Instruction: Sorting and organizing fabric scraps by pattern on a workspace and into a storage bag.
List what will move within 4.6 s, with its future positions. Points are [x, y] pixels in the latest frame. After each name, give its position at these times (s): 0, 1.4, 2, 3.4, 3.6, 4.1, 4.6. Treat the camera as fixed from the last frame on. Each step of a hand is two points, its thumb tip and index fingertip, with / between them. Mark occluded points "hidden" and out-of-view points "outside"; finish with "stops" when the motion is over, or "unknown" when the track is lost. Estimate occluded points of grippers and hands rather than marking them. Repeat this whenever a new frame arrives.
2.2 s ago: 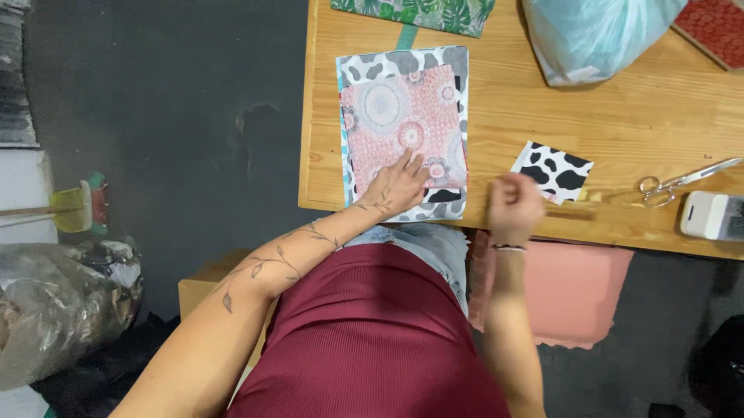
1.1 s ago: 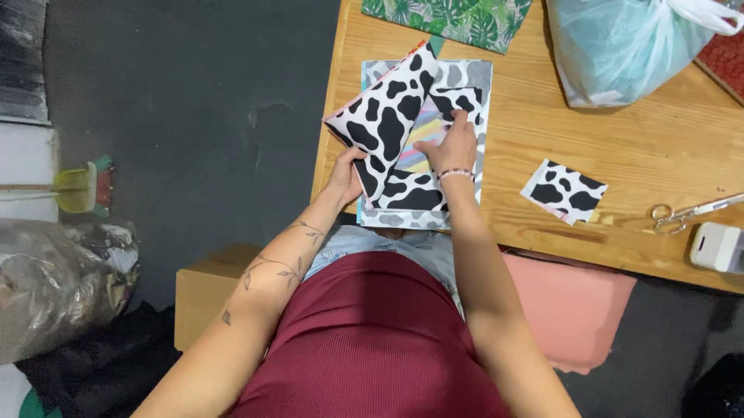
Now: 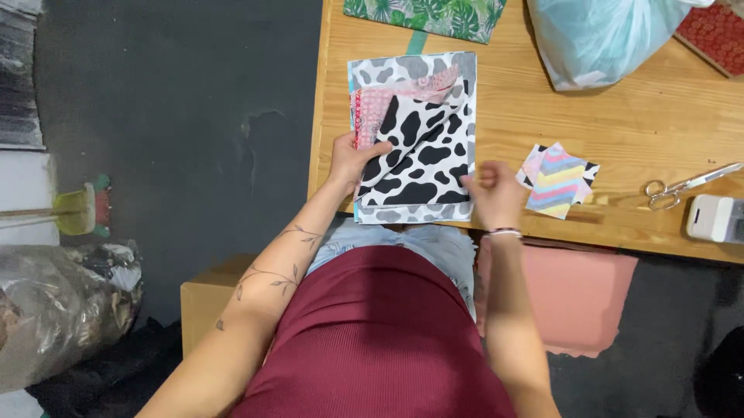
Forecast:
stack of large fabric sheets with pink mandala top: [413, 137] [408, 131] [410, 130] [411, 134] [402, 131] [410, 130] [395, 123]
left hand: [393, 145]/[380, 141] [426, 205]/[430, 153] [414, 200]/[420, 173] [363, 137]/[356, 131] [341, 129]/[342, 117] [385, 146]/[388, 131] [342, 121]/[299, 79]
right hand: [462, 180]/[483, 167] [452, 165]/[449, 165] [441, 187]/[457, 180] [454, 190]/[457, 182] [450, 187]/[456, 183] [435, 159]/[437, 162] [407, 165]/[438, 124]

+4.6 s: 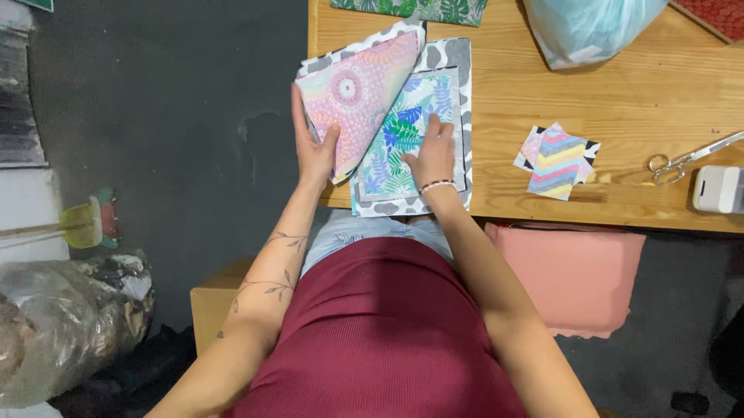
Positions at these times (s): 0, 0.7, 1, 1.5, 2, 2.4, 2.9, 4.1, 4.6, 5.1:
stack of large fabric sheets with pink mandala top: [389, 118] [405, 120] [403, 122] [401, 121] [407, 126] [404, 123] [384, 119] [405, 122] stops
small tropical leaf fabric scrap: [407, 135] [563, 148] [559, 156] stops
grey cow-print and blue fabric strips: hidden hidden hidden hidden hidden [399, 151] [400, 144] [560, 160] stops
left hand: [336, 120]/[289, 82] [410, 192]/[416, 170] [398, 166]/[399, 153] [345, 132]/[348, 125] [377, 159]/[384, 132] [368, 135]/[365, 128] [354, 130]/[348, 128] [405, 176]/[419, 135] [414, 183]/[420, 152] [381, 148]/[379, 135]
right hand: [405, 159]/[433, 116] [564, 167]/[597, 155] [469, 167]/[470, 160] [441, 181]/[466, 154] [435, 152]/[433, 154] [434, 156]/[437, 153] [391, 138]/[413, 133] [450, 186]/[470, 175] [433, 165]/[439, 157] [445, 161]/[446, 160]

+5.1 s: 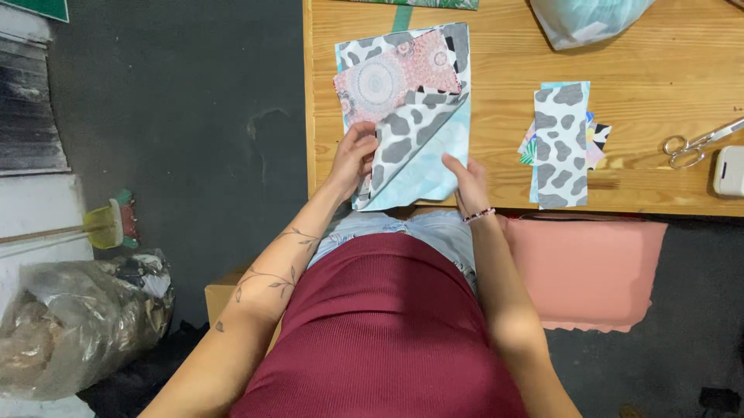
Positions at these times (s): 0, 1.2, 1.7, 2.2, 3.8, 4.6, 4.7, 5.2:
stack of large fabric sheets with pink mandala top: [403, 114] [413, 141] stops
small tropical leaf fabric scrap: [528, 151] [563, 155] [707, 404] outside hidden hidden hidden outside
grey cow-print and blue fabric strips: [561, 145] [541, 158] [587, 313] outside hidden outside stops
box seat with pink ruffled cushion: [587, 274] [587, 274] [587, 274] [587, 274] [587, 274] [587, 274] [587, 274] outside
left hand: [375, 142]/[373, 129] [472, 214]/[484, 201] [609, 325]/[590, 319] outside/[716, 398] outside outside outside outside
right hand: [441, 153]/[443, 152] [547, 155]/[563, 147] [586, 321]/[603, 308] outside outside outside outside outside

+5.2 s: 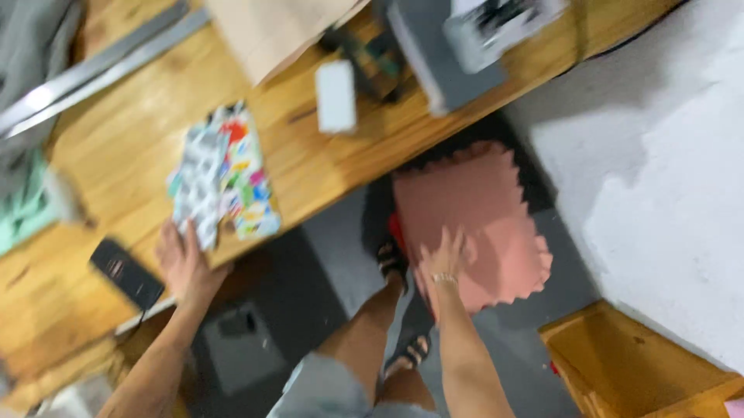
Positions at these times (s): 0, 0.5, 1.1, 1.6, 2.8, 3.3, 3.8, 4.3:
left hand: [227, 265]/[190, 219] [236, 252]/[201, 205] [235, 268]/[188, 211] [281, 297]/[243, 259] outside outside outside outside
right hand: [423, 245]/[446, 225] [442, 251]/[452, 213] [445, 231]/[447, 222] [377, 237]/[372, 232] outside outside outside outside

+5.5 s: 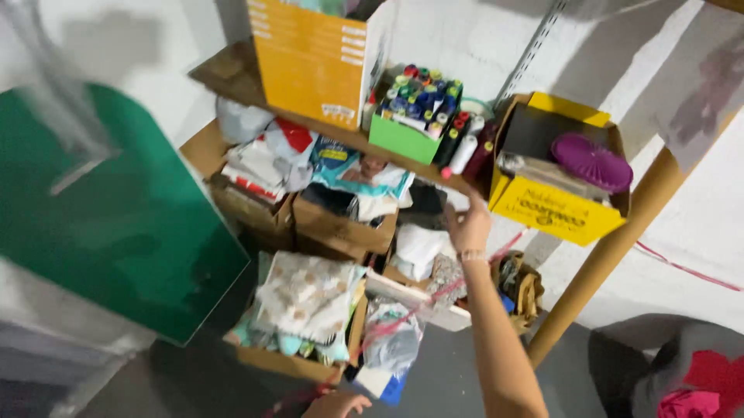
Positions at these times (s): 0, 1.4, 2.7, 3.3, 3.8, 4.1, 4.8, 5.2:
thick white thread spool: [464, 152] [375, 189] [454, 332] outside hidden hidden hidden hidden
tall white thread spool: hidden [487, 83] [490, 300] outside hidden hidden hidden hidden
white thread spool with blue core: hidden hidden [471, 352] outside hidden hidden hidden hidden
left hand: outside/[371, 406] [388, 190]/[389, 188] [466, 328]/[478, 319] outside unknown
right hand: [448, 203]/[461, 187] [501, 87]/[495, 75] [486, 379]/[480, 374] unknown

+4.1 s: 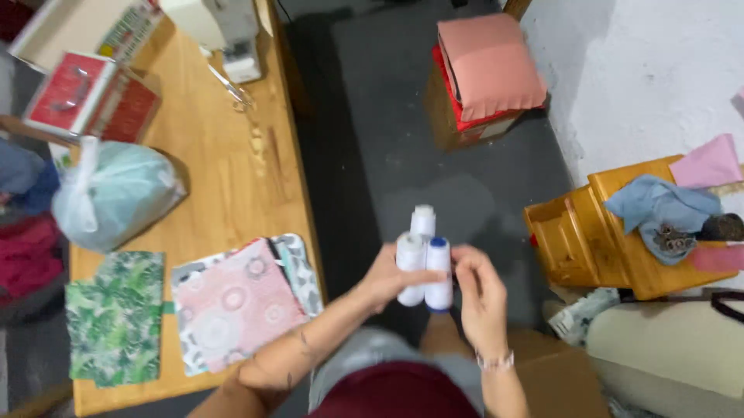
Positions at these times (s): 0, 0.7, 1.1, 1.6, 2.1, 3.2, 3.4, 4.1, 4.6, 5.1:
thick white thread spool: [409, 268] outside outside outside outside outside stops
tall white thread spool: [423, 225] outside outside outside outside outside stops
white thread spool with blue core: [438, 274] outside outside outside stops
left hand: [445, 274]/[434, 248] outside outside outside outside outside outside outside outside outside
right hand: [461, 259]/[453, 264] outside outside outside outside outside outside outside outside outside

